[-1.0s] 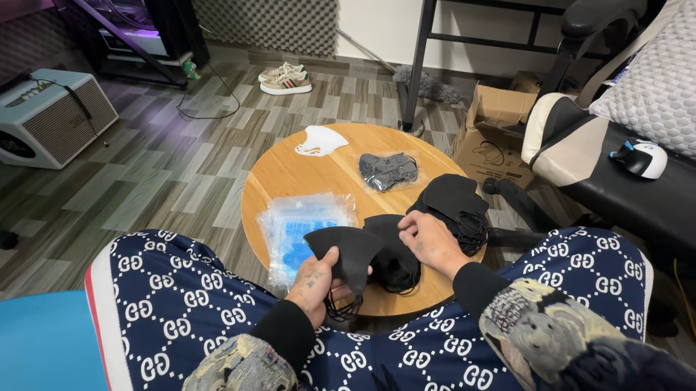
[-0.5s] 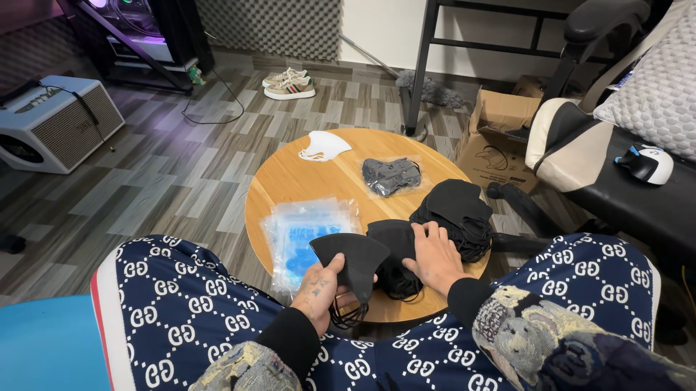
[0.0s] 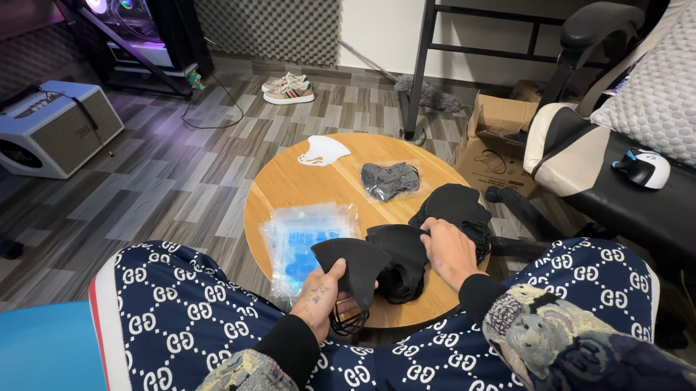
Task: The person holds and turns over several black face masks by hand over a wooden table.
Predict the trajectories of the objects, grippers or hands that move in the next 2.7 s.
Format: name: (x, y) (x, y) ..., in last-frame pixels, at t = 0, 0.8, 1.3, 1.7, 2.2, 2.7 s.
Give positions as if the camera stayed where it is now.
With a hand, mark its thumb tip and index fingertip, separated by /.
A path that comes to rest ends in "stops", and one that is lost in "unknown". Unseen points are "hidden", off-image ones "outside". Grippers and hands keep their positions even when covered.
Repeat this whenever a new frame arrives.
stack of black face masks: (353, 264) (338, 256) (349, 270) (362, 266) (371, 268) (370, 268)
single black face mask: (400, 247) (369, 265) (371, 262) stops
left hand: (342, 259)/(365, 269) (356, 255)/(367, 256) (349, 240)/(374, 248) (354, 245)/(371, 256) (334, 232)/(345, 224) (326, 225)/(348, 221)
right hand: (424, 238)/(424, 232) (386, 244)/(383, 246) (380, 238)/(393, 240) (380, 231)/(381, 241) (388, 233)/(378, 250) (384, 230)/(369, 247)

